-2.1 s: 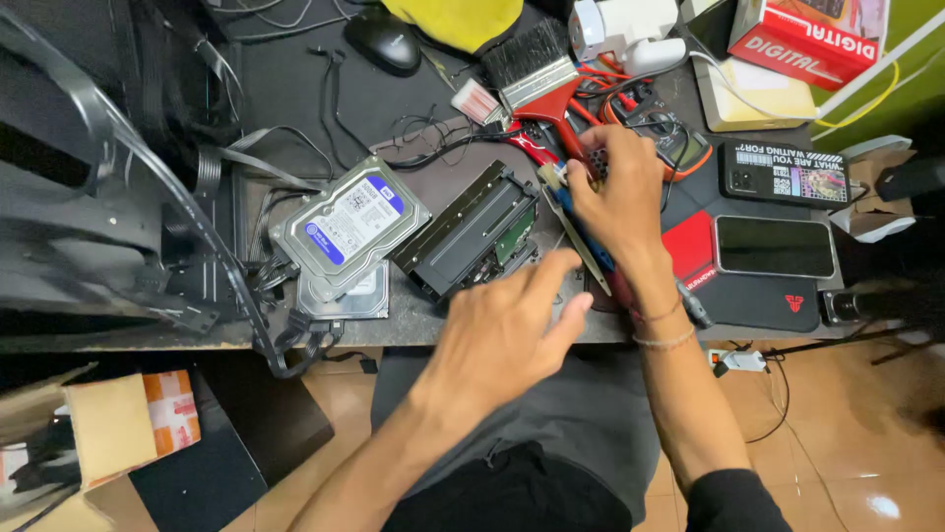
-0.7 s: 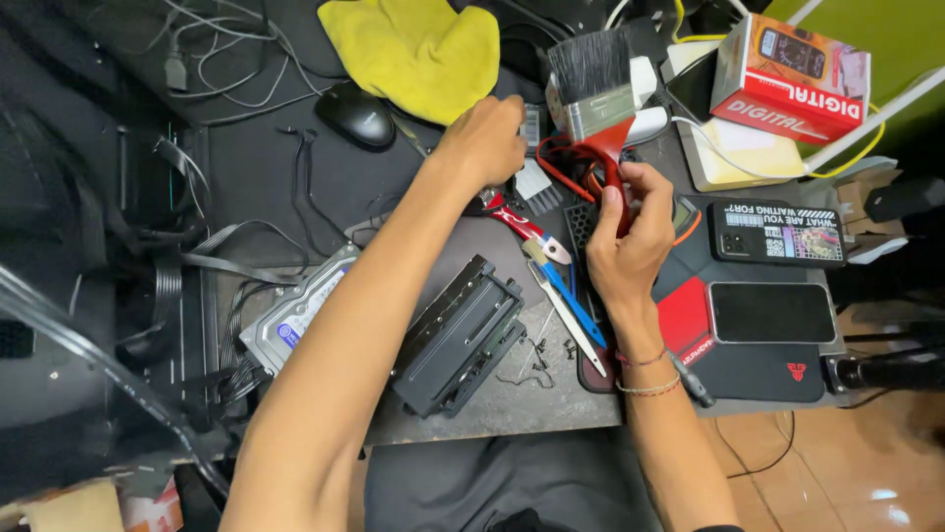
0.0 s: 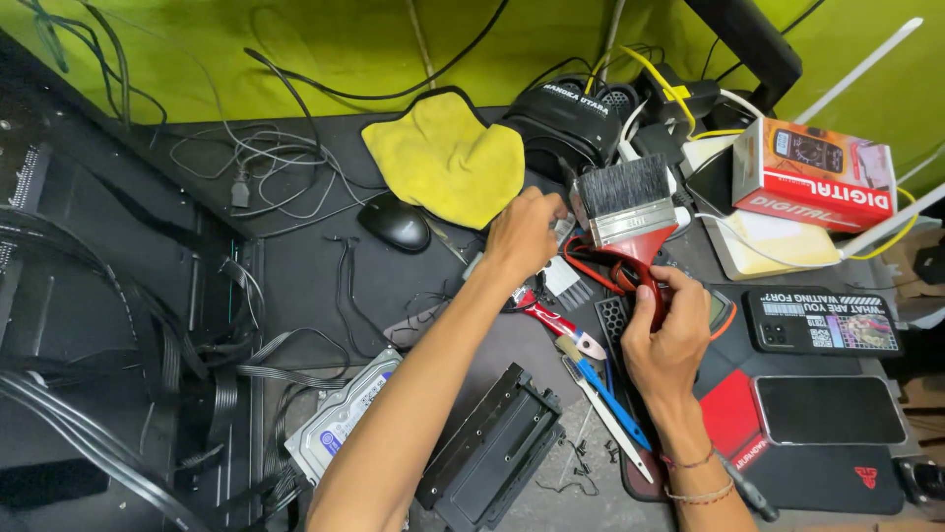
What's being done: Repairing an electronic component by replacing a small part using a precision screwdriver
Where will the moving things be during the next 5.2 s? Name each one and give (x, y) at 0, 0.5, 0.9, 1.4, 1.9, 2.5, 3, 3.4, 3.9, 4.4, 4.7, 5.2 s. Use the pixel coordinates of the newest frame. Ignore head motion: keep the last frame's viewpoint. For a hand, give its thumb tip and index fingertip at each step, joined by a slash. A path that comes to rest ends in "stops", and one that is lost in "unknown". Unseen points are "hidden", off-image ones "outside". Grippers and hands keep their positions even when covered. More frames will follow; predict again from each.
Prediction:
large red-handled paintbrush: (638, 244) (622, 269) (599, 321) (633, 346) stops
small clear zip bag of screws: (561, 228) (535, 261) (578, 520) outside (670, 473) (664, 472) (677, 486) (671, 479) (665, 475) (671, 488) stops
left hand: (550, 232)/(560, 216) (523, 270)/(532, 238) (554, 526)/(557, 477) outside/(660, 526) outside/(670, 518) (643, 501)/(645, 501) (642, 507)/(643, 498) (638, 505)/(643, 502) (652, 514)/(640, 497) (641, 510)/(638, 497) (642, 506)/(644, 500) (636, 500)/(638, 498)
right hand: (648, 286)/(656, 272) (635, 309)/(643, 300) (619, 357)/(631, 350) outside/(669, 516) (677, 484)/(661, 450) (671, 499)/(659, 506) (662, 515)/(648, 512) (668, 507)/(652, 516) (660, 497)/(657, 507) (650, 499)/(652, 502) (653, 501)/(649, 508) (643, 525)/(648, 512)

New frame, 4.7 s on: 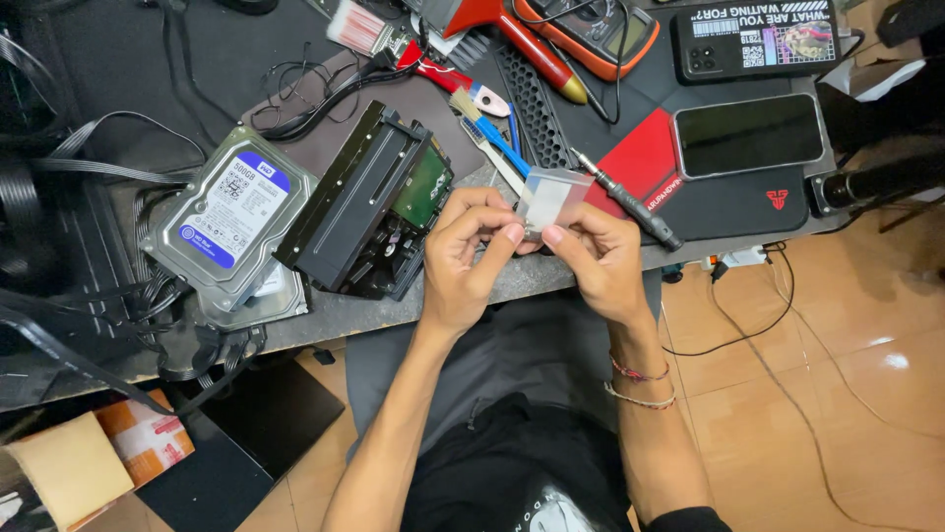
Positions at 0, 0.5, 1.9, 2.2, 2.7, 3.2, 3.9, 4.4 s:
small clear zip bag of screws: (549, 201) (551, 203) (548, 197) (545, 195) (543, 201) (528, 197) (526, 190) (529, 189)
right hand: (534, 224)/(531, 233) (523, 248)/(529, 236) (537, 238)/(539, 235) (533, 237)/(537, 235) (531, 238)/(537, 237) (532, 234)/(531, 226) (545, 227)/(532, 225) (548, 229)/(545, 231)

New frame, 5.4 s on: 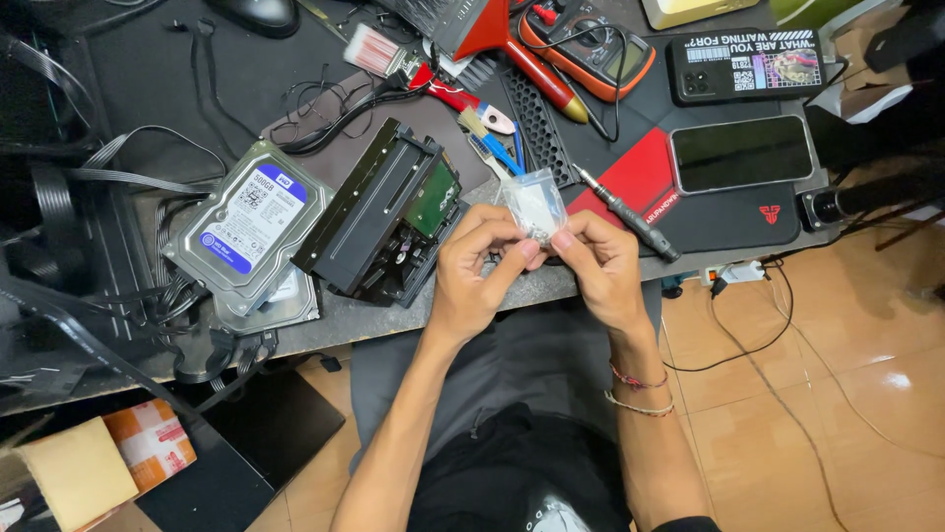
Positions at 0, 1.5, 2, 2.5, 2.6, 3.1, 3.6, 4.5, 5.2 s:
small clear zip bag of screws: (533, 205) (531, 205) (531, 207) (534, 214) (535, 215) (541, 215) (544, 210) (555, 213) (556, 217)
left hand: (536, 243)/(531, 240) (525, 240)/(528, 244) (518, 236)/(526, 247) (536, 249)/(533, 247) (535, 247)/(535, 247) (537, 250)/(536, 250) (542, 251)/(530, 243) (527, 244)/(528, 237) (512, 238)/(528, 240)
right hand: (541, 231)/(534, 244) (540, 240)/(535, 246) (549, 239)/(535, 242) (547, 239)/(539, 235) (544, 239)/(537, 238) (539, 244)/(540, 241) (553, 241)/(547, 248) (543, 236)/(538, 246) (565, 228)/(546, 238)

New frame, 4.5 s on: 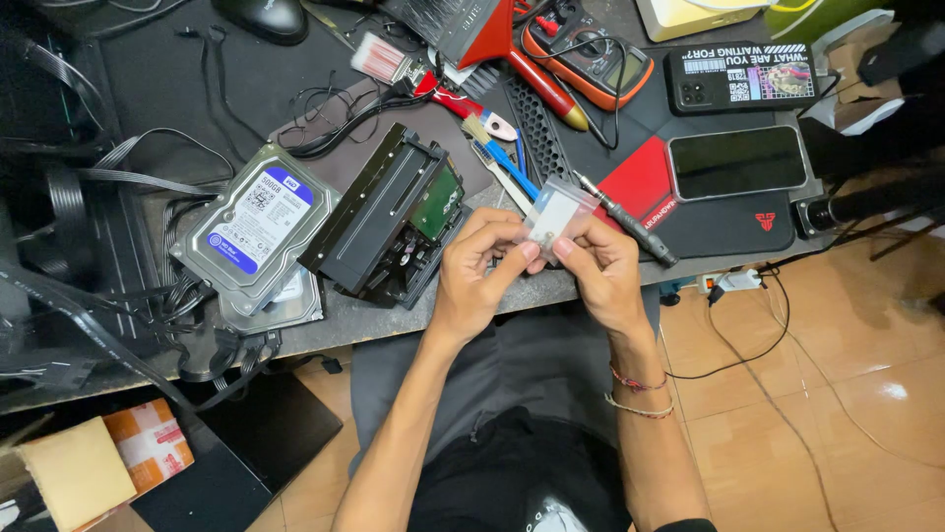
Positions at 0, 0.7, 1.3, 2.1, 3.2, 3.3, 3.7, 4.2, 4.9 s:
left hand: (530, 245)/(531, 239) (515, 240)/(531, 241) (548, 253)/(540, 222) (543, 256)/(534, 224) (551, 250)/(545, 246) stops
right hand: (546, 238)/(540, 248) (566, 230)/(547, 240) (590, 223)/(564, 225) (589, 232)/(561, 229) (576, 245)/(562, 227) (562, 252)/(554, 241) (562, 253)/(553, 246) (545, 261)/(543, 255) (553, 251)/(550, 257)

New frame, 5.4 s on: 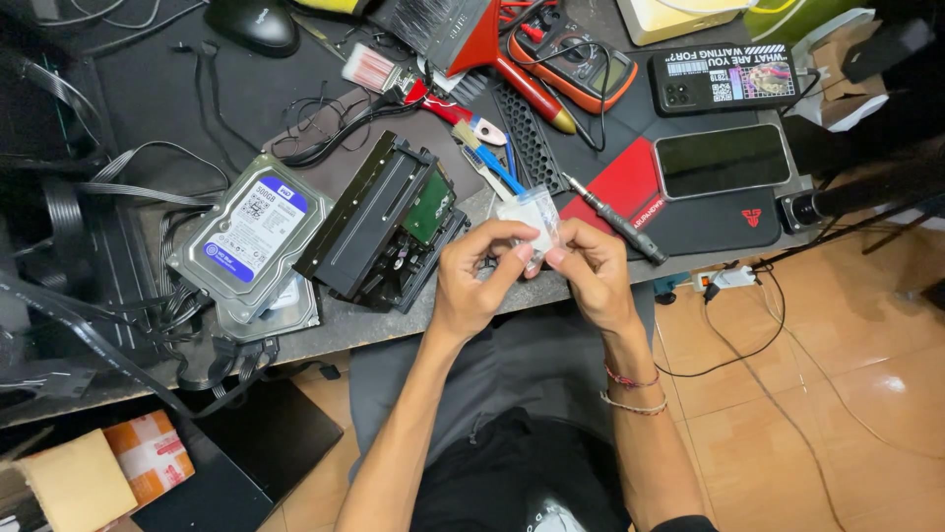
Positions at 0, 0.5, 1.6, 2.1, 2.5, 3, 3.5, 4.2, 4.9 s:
left hand: (536, 247)/(541, 232) (529, 242)/(530, 228) (538, 252)/(531, 227) (538, 256)/(531, 228) (535, 259)/(531, 231) (537, 256)/(529, 225) (531, 254)/(530, 221) (531, 257)/(526, 219) (530, 252)/(537, 230)
right hand: (538, 247)/(538, 255) (539, 262)/(543, 254) (535, 249)/(537, 259) (543, 252)/(535, 260) (541, 253)/(540, 245) (542, 243)/(536, 246) (540, 245)/(538, 234) (539, 248)/(540, 246) (541, 248)/(537, 244)

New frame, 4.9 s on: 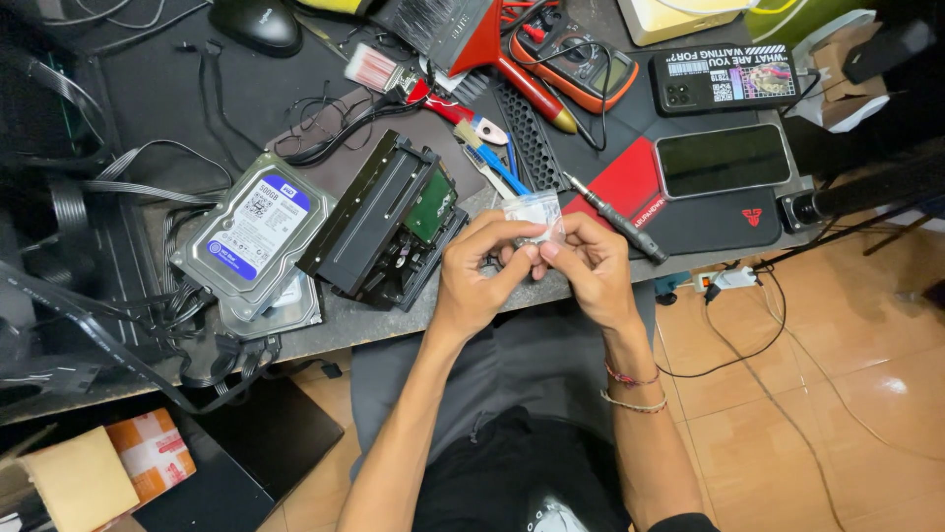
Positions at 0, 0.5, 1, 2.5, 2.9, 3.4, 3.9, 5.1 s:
small clear zip bag of screws: (533, 220) (531, 224) (532, 225) (540, 222) (541, 226) (540, 231) (539, 235) (539, 240)
left hand: (532, 250)/(539, 228) (531, 255)/(536, 232) (534, 254)/(535, 233) (531, 244)/(531, 219) (533, 251)/(532, 220) (531, 255)/(528, 231) (529, 256)/(528, 233) (536, 253)/(521, 220)

